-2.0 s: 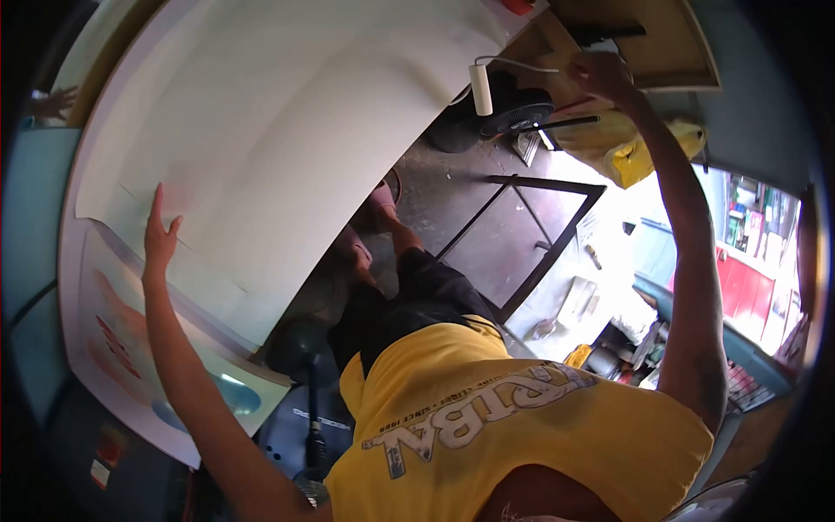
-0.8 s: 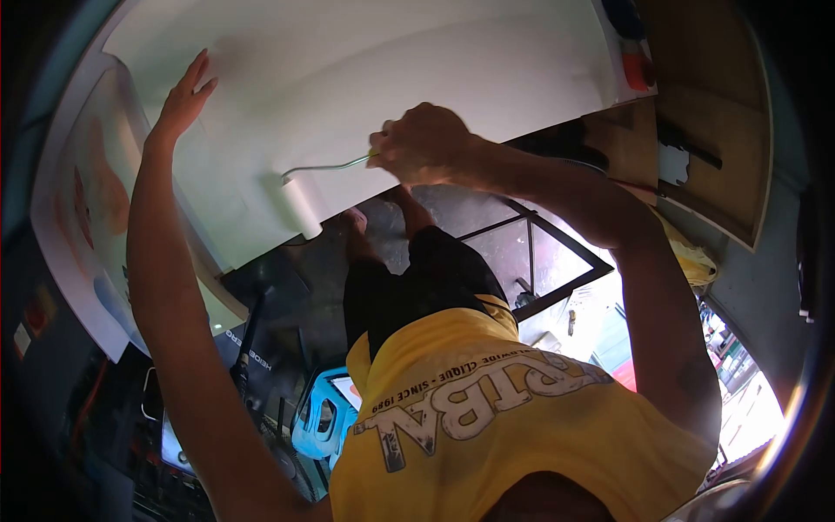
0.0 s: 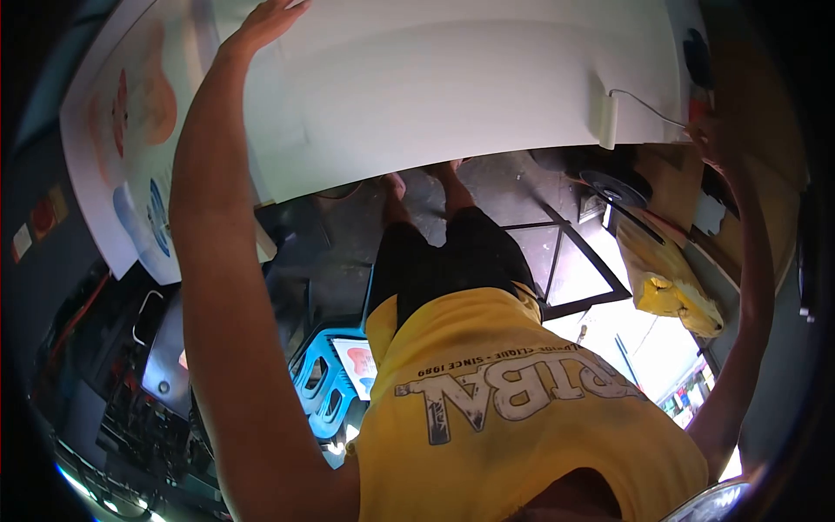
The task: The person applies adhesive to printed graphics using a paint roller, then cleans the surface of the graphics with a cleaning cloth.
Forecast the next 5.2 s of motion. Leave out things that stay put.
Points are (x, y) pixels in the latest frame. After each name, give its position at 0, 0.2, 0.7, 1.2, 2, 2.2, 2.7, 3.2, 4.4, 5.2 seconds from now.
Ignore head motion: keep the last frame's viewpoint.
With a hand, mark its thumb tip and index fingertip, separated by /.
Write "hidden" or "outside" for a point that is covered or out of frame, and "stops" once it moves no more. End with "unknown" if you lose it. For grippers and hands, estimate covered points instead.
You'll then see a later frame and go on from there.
small white paint roller: (626, 104) (579, 97) (359, 134) (330, 101) (651, 89) (667, 80) (638, 50) (431, 50) (460, 11) (656, 46)
right hand: (687, 130)/(692, 129) (652, 112)/(664, 112) (438, 118)/(465, 109) (407, 84)/(434, 72) (704, 107)/(710, 108) (717, 102)/(723, 104) (693, 62)/(701, 64) (513, 46)/(539, 46) (544, 2)/(568, 3) (705, 65)/(713, 70)

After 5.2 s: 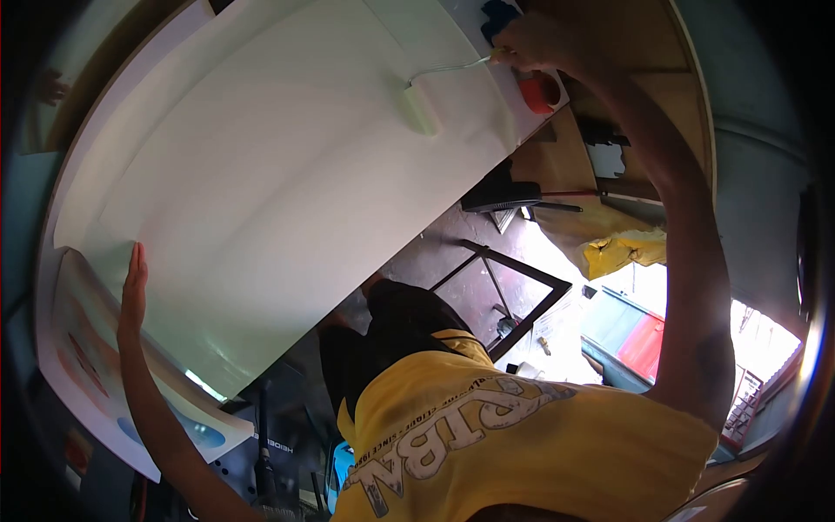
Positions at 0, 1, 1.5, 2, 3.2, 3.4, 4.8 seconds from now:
small white paint roller: (433, 84) (425, 91) (472, 179) (487, 274) (518, 411) (523, 412) (530, 408)
right hand: (495, 59)/(510, 52) (473, 149)/(481, 163) (514, 238)/(515, 245) (494, 354)/(488, 359) (484, 443)/(480, 444) (499, 438)/(495, 442) (465, 424)/(475, 420)

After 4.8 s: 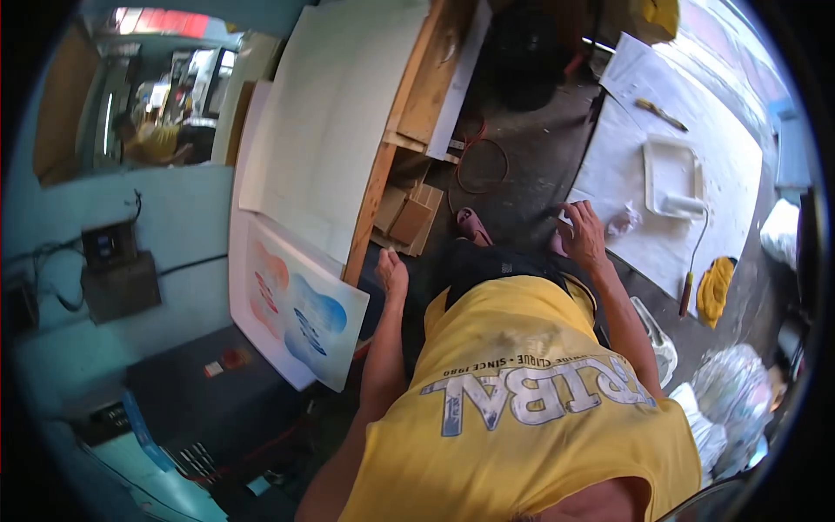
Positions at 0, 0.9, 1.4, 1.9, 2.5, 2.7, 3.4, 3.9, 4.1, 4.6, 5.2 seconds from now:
printed sheet with blue and orange graphics: (346, 124) (346, 124) (346, 124) (334, 126) (287, 121) (278, 107) (302, 118) (311, 110) (320, 106) (314, 109) (328, 114)
left hand: (392, 248)/(391, 256) (326, 247)/(330, 249) (314, 234)/(325, 237) (312, 236)/(329, 238) (233, 234)/(241, 233) (260, 176)/(251, 171) (307, 144)/(294, 135) (323, 151)/(311, 140) (303, 158)/(288, 153) (284, 190)/(285, 205) (290, 205)/(299, 207)
right hand: (556, 222)/(559, 207) (395, 102)/(399, 106) (401, 75)/(399, 82) (387, 69)/(391, 79) (294, 58)/(306, 68) (273, 68)/(284, 72) (311, 124)/(297, 114) (329, 140)/(316, 123) (339, 140)/(330, 120) (345, 38)/(353, 25) (360, 45)/(369, 32)

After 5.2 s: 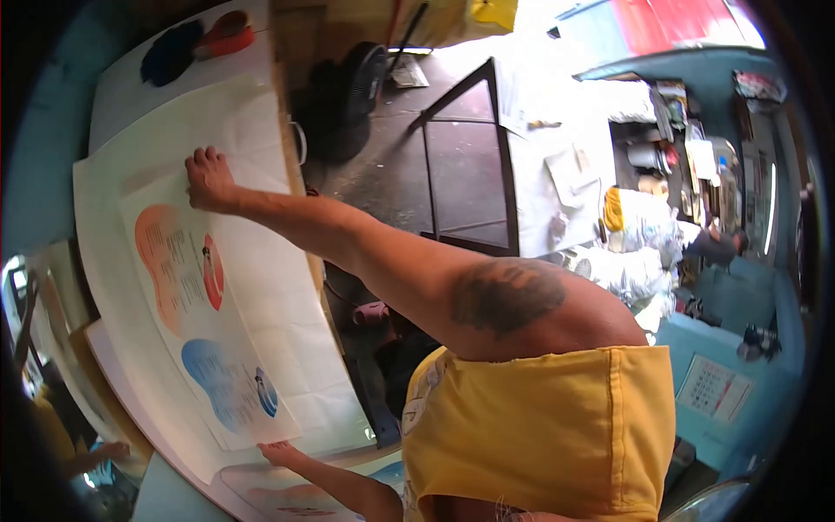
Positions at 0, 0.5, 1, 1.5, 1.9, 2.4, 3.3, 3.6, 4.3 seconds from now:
printed sheet with blue and orange graphics: (206, 320) (248, 318) (252, 331) stops
yellow and dark cleaning cloth: (612, 210) (612, 210) (612, 210) (612, 210) (612, 210) (607, 201) (287, 354) (269, 315) (241, 139)
left hand: (256, 441)/(259, 433) (289, 443)/(293, 440) (295, 434)/(281, 439) (374, 369)/(362, 361) (372, 353)/(362, 343) (395, 380)/(379, 373) (295, 382)/(269, 378) stops
right hand: (192, 196)/(193, 168) (479, 239)/(487, 225) (545, 225)/(546, 221) (512, 315)/(506, 314) (560, 329)/(552, 325) (605, 196)/(607, 193) (277, 384)/(265, 376) (254, 338)/(240, 325) (219, 150)/(221, 133)

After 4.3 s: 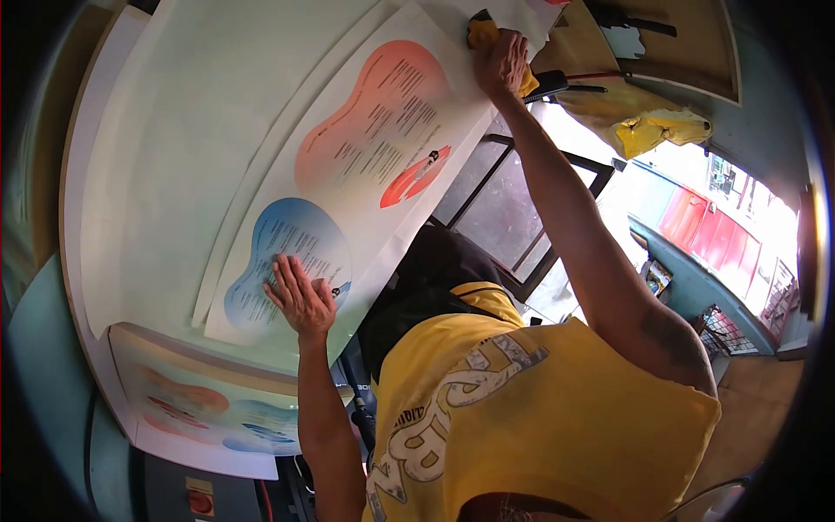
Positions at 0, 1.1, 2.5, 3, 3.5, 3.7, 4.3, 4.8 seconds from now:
yellow and dark cleaning cloth: (501, 55) (407, 44) (320, 99) (422, 1) (382, 177) (447, 91) (392, 135) (395, 139)
left hand: (320, 279)/(291, 257) (320, 280)/(290, 259) (320, 281)/(289, 259) (319, 282)/(289, 260) (321, 280)/(291, 259) (319, 278)/(290, 256) (320, 284)/(289, 264) (379, 283)/(354, 272)
right hand: (478, 38)/(495, 31) (370, 40)/(388, 18) (283, 96)/(289, 72) outside (352, 185)/(346, 164) (424, 87)/(431, 67) (372, 124)/(363, 94) (363, 133)/(359, 102)

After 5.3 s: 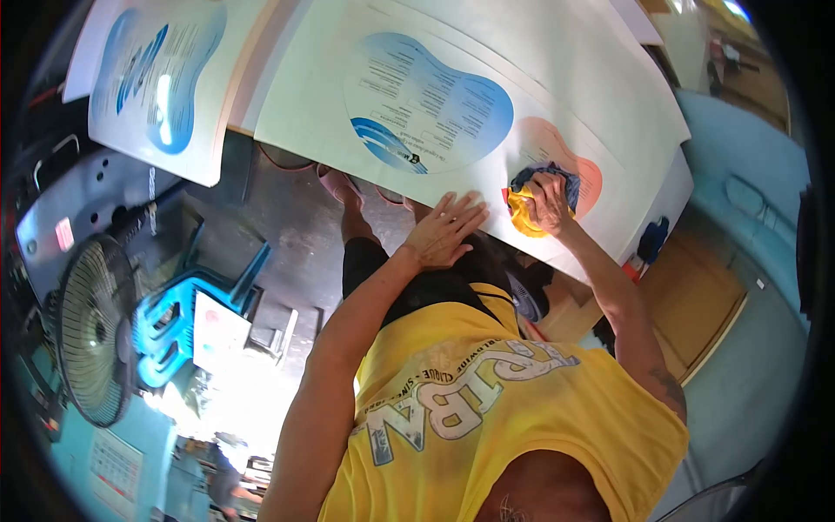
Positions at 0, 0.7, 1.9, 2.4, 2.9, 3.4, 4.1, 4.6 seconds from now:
yellow and dark cleaning cloth: (541, 200) (386, 143) (540, 160) (440, 95) (310, 44) (575, 157) (435, 40) outside
left hand: (469, 245)/(484, 209) (466, 242)/(484, 219) (487, 193)/(487, 183) (491, 200)/(499, 192) (492, 201)/(504, 185) (484, 176)/(500, 154) stops
right hand: (524, 197)/(527, 180) (358, 151)/(346, 136) (525, 167)/(524, 138) (416, 95)/(409, 78) (277, 47)/(275, 37) (555, 150)/(560, 128) (406, 42)/(396, 26) outside

